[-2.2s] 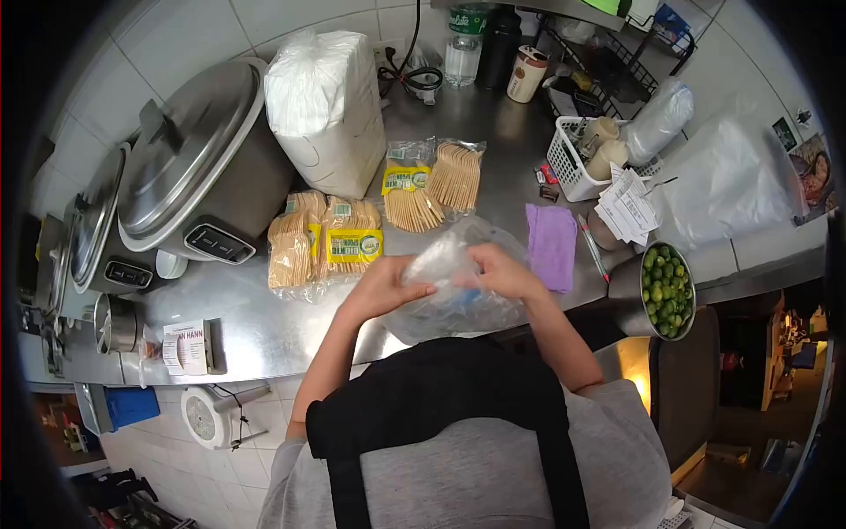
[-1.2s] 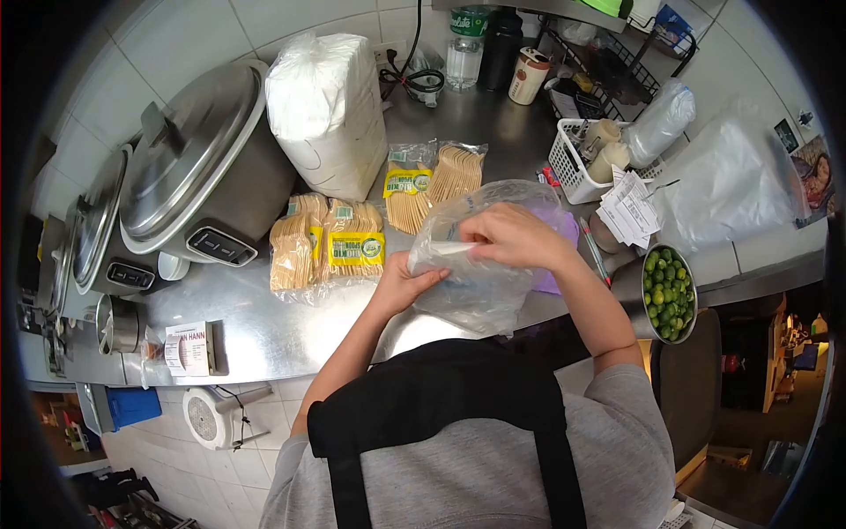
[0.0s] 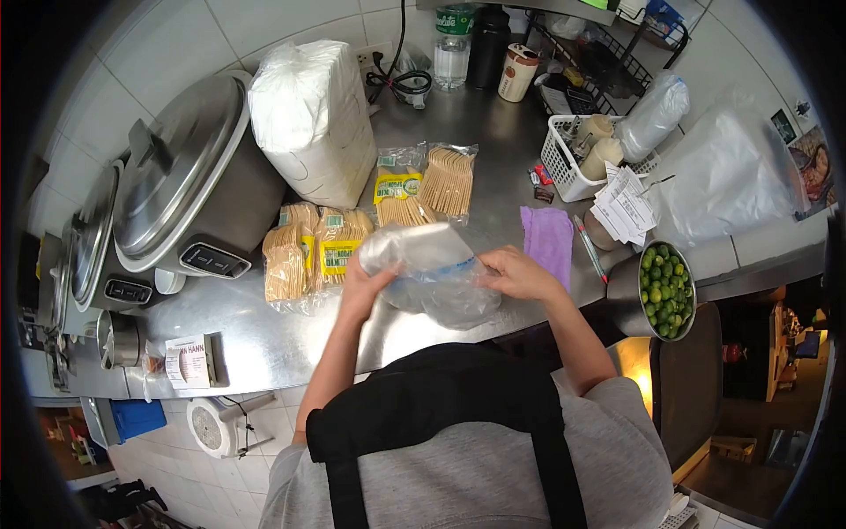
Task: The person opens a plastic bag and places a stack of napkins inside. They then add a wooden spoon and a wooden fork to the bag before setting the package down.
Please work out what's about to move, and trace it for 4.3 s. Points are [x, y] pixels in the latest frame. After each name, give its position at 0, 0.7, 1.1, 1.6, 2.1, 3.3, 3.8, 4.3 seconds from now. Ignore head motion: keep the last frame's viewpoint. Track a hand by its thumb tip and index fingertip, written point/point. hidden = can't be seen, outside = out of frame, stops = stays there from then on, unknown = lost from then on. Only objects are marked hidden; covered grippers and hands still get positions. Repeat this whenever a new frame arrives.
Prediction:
pack of clear plastic bags: [430, 271] [419, 86] [414, 150] [391, 161] stops
single clear plastic bag: hidden hidden hidden hidden hidden [433, 187] [400, 308] [375, 315]
left hand: [400, 266]/[392, 238] [380, 128]/[400, 96] [405, 201]/[412, 165] [319, 285]/[313, 263] [373, 271]/[372, 249] [340, 197]/[380, 186] [363, 328]/[365, 315] [348, 328]/[322, 319]
right hand: [477, 285]/[473, 275] [544, 238]/[549, 222] [539, 258]/[549, 232] [487, 207]/[489, 194] [426, 184]/[430, 181] [478, 171]/[473, 173] [375, 304]/[359, 293] [349, 334]/[361, 326]

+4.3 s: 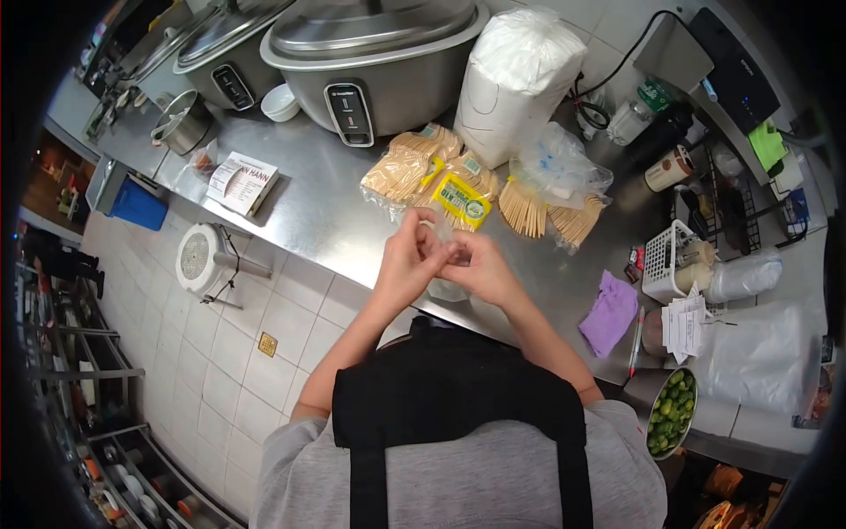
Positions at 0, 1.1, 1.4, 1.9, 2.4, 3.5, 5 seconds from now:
single clear plastic bag: [446, 264] [482, 244] stops
large bag of white napkins: [516, 85] [513, 79] [513, 94] [512, 95] [514, 96] [511, 97] [506, 99]
left hand: [452, 248]/[437, 224] [489, 173]/[502, 157] [540, 25]/[541, 10] [525, 30]/[532, 15] [527, 25]/[529, 14] [536, 20]/[537, 13] [529, 10]/[519, 0]
right hand: [442, 256]/[456, 257] [536, 22]/[559, 11] [559, 19]/[556, 23] [548, 20]/[546, 17] [550, 18]/[546, 17] [546, 28]/[547, 17] [535, 24]/[541, 19]

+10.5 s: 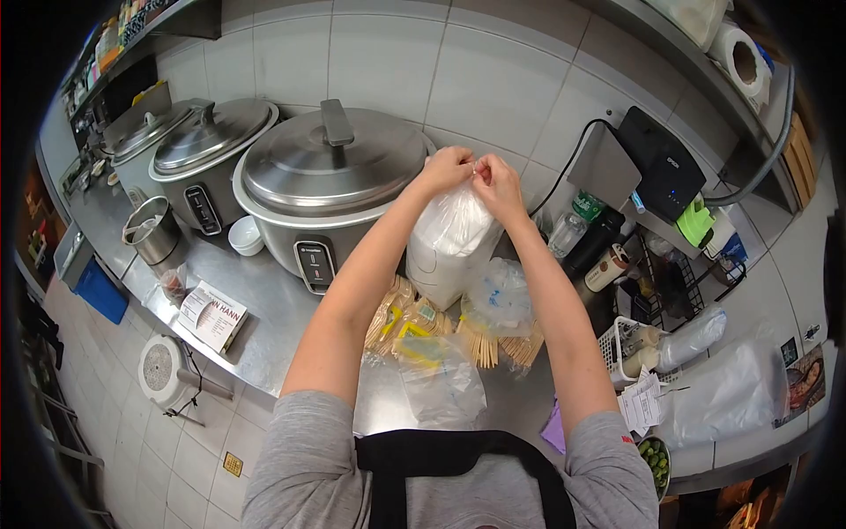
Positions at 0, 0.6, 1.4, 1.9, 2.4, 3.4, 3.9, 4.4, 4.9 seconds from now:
left hand: [471, 167]/[469, 165] [465, 168]/[467, 159] [468, 162]/[458, 151] [468, 166]/[462, 161] [466, 159]/[468, 158] [466, 166]/[462, 160] [463, 153]/[465, 154] [477, 165]/[470, 155] [431, 152]/[424, 153]
right hand: [476, 174]/[483, 169] [478, 173]/[482, 164] [473, 169]/[476, 169] [475, 173]/[476, 170] [473, 174]/[481, 166] [474, 175]/[477, 170] [486, 162]/[488, 160] [496, 110]/[494, 104] [497, 156]/[498, 156]

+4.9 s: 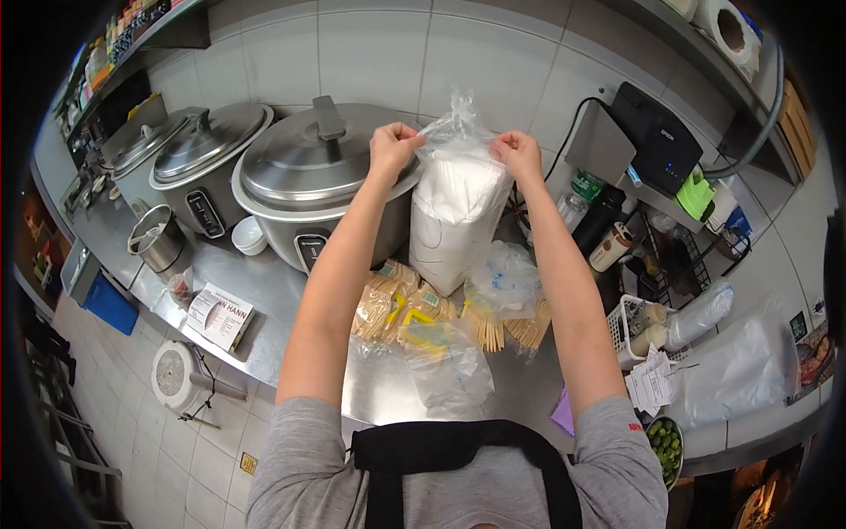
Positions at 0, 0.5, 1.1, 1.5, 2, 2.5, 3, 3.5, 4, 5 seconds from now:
left hand: [423, 139]/[416, 140] [437, 101]/[434, 104] [431, 110]/[434, 110] [441, 119]/[450, 140] [386, 102]/[396, 110] [449, 143]/[445, 140] [407, 141]/[414, 142] [417, 160]/[426, 161] [437, 143]/[425, 130] [420, 191]/[383, 151]
right hand: [490, 139]/[490, 139] [490, 100]/[503, 85] [480, 112]/[472, 100] [465, 114]/[456, 105] [513, 165]/[516, 163] [481, 140]/[494, 132] [507, 143]/[496, 151] [516, 146]/[518, 151] [435, 222]/[444, 206] [471, 181]/[475, 176]

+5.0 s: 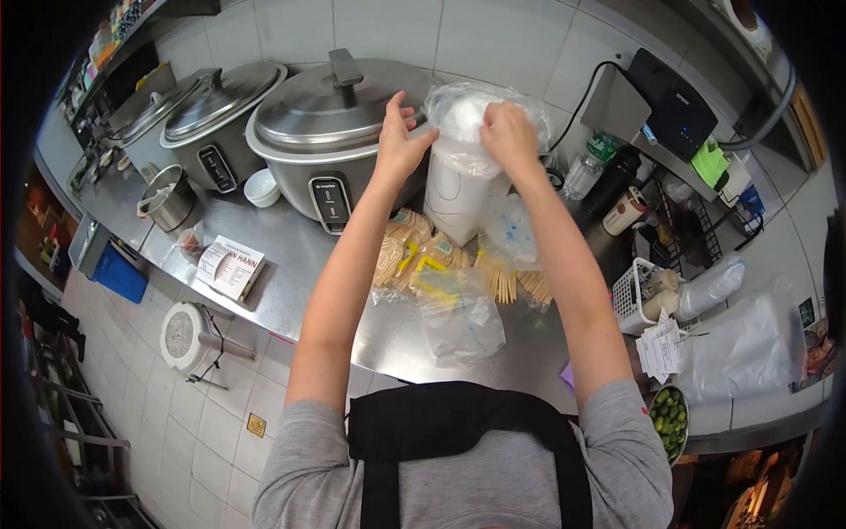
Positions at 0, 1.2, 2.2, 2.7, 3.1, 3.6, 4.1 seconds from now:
single clear plastic bag: [460, 316] [460, 316] [460, 316] [474, 313] [496, 295] [512, 321] [502, 332]
small stack of white napkins: [472, 119] [474, 190] [457, 265] [551, 329] [527, 357] [511, 321] [477, 327]
left hand: [437, 133]/[401, 96] [464, 196]/[459, 174] [444, 284]/[449, 269] [472, 340]/[475, 329] [492, 320]/[512, 297] [524, 366]/[554, 345] [520, 395]/[547, 381]
right hand: [488, 127]/[492, 122] [482, 192]/[477, 189] [464, 295]/[474, 249] [563, 352]/[555, 324] [547, 376]/[527, 359] [527, 330]/[527, 308] [480, 330]/[480, 313]

